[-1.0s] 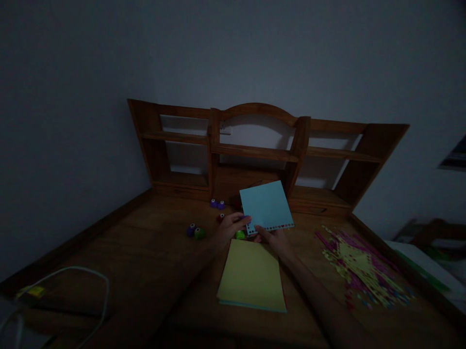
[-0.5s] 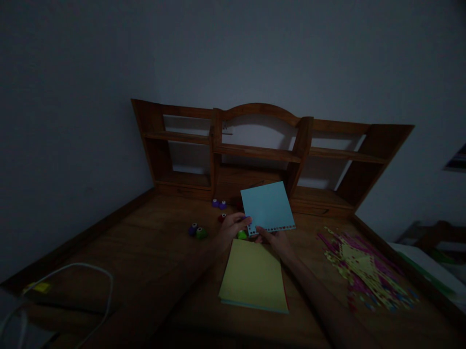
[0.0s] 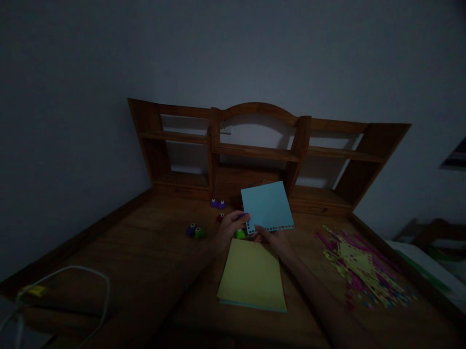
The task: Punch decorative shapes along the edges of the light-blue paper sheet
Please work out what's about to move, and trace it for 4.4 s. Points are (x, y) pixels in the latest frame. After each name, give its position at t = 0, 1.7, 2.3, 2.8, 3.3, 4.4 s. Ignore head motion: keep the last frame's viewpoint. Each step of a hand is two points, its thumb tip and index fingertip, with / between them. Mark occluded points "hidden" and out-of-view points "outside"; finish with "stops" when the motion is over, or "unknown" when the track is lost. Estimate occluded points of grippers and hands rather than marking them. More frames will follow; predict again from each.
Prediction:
light-blue paper sheet: (267, 207) (288, 201) (264, 203) (254, 203) (243, 197) (259, 204)
purple craft punch: (242, 219) (256, 235) (253, 232) stops
left hand: (250, 216)/(249, 216) (259, 240)/(264, 231) (255, 226)/(255, 224) (253, 224)/(249, 210) (248, 217)/(245, 219) (253, 222)/(253, 221)
right hand: (257, 226)/(257, 232) (279, 214)/(276, 221) (266, 223)/(264, 219) (272, 216)/(270, 219) (263, 223)/(261, 224) (261, 226)/(261, 230)

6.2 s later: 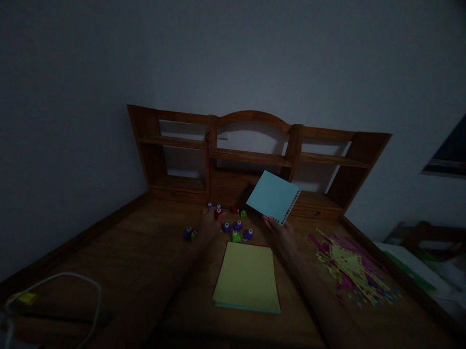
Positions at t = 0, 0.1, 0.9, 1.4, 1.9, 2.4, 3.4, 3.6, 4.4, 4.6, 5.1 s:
light-blue paper sheet: (274, 197) (272, 197) (259, 199) (257, 200) (262, 199) (257, 202) (272, 210) (271, 210) (270, 210) (270, 211) (265, 210)
red craft punch: (218, 212) (216, 209) (242, 223) (246, 229) (245, 224) (243, 229) (240, 220) (241, 219) (242, 220) (242, 220) (243, 224)
left hand: (223, 213)/(221, 214) (225, 209)/(221, 209) (248, 229)/(248, 219) (250, 238)/(251, 226) (248, 233)/(247, 223) (246, 221)/(248, 223) (244, 222)/(242, 216) (246, 225)/(243, 215) (246, 224)/(247, 219) stops
right hand: (270, 219)/(271, 215) (269, 219)/(270, 215) (261, 223)/(261, 219) (259, 226)/(258, 221) (262, 223)/(260, 222) (258, 226)/(257, 223) (263, 224)/(263, 228) (261, 222)/(262, 229) (261, 223)/(262, 231) (261, 223)/(263, 234) (258, 226)/(261, 235)

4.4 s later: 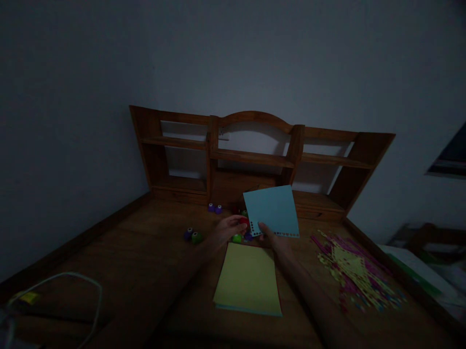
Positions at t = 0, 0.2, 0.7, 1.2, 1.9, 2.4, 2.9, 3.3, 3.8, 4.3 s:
light-blue paper sheet: (272, 211) (272, 212) (266, 211) (265, 214) stops

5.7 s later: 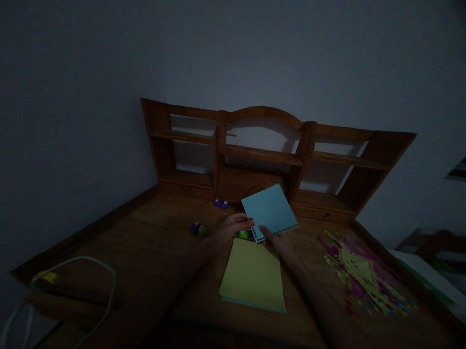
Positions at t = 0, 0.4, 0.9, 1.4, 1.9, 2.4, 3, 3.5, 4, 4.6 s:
red craft punch: (249, 222) (249, 222) (248, 222) (248, 222) (248, 222) (248, 220) (246, 219) (243, 218) (241, 219) (238, 220)
left hand: (254, 221)/(256, 221) (253, 222)/(256, 220) (253, 222)/(255, 219) (253, 223)/(255, 219) (255, 223)/(253, 220) (253, 221)/(254, 220) (251, 217)/(252, 217) (244, 213)/(245, 214) unknown

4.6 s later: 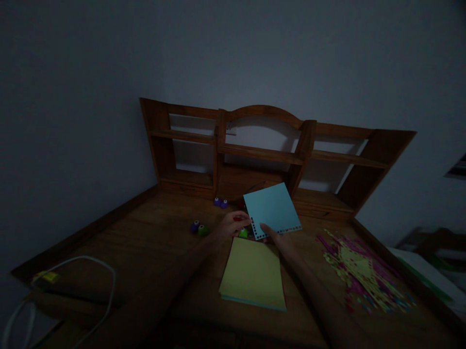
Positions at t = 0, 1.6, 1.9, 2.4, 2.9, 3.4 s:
light-blue paper sheet: (272, 210) (267, 203) (266, 204) (266, 204) (249, 190) (257, 194)
left hand: (252, 220)/(250, 221) (248, 214)/(244, 222) (248, 217)/(246, 221) (247, 217)/(247, 224) (238, 210)/(237, 216) (243, 213)/(241, 221)

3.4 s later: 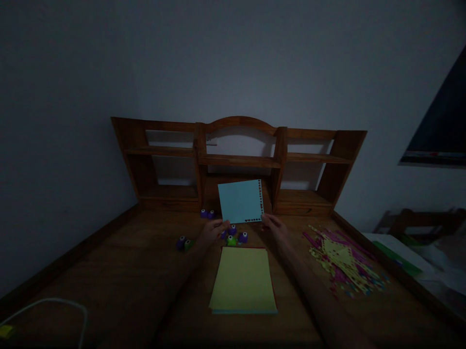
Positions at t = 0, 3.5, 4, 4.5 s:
light-blue paper sheet: (241, 201) (253, 203) stops
left hand: (229, 222)/(229, 229) (222, 227)/(220, 224) (219, 228)/(220, 224) (217, 225)/(220, 219)

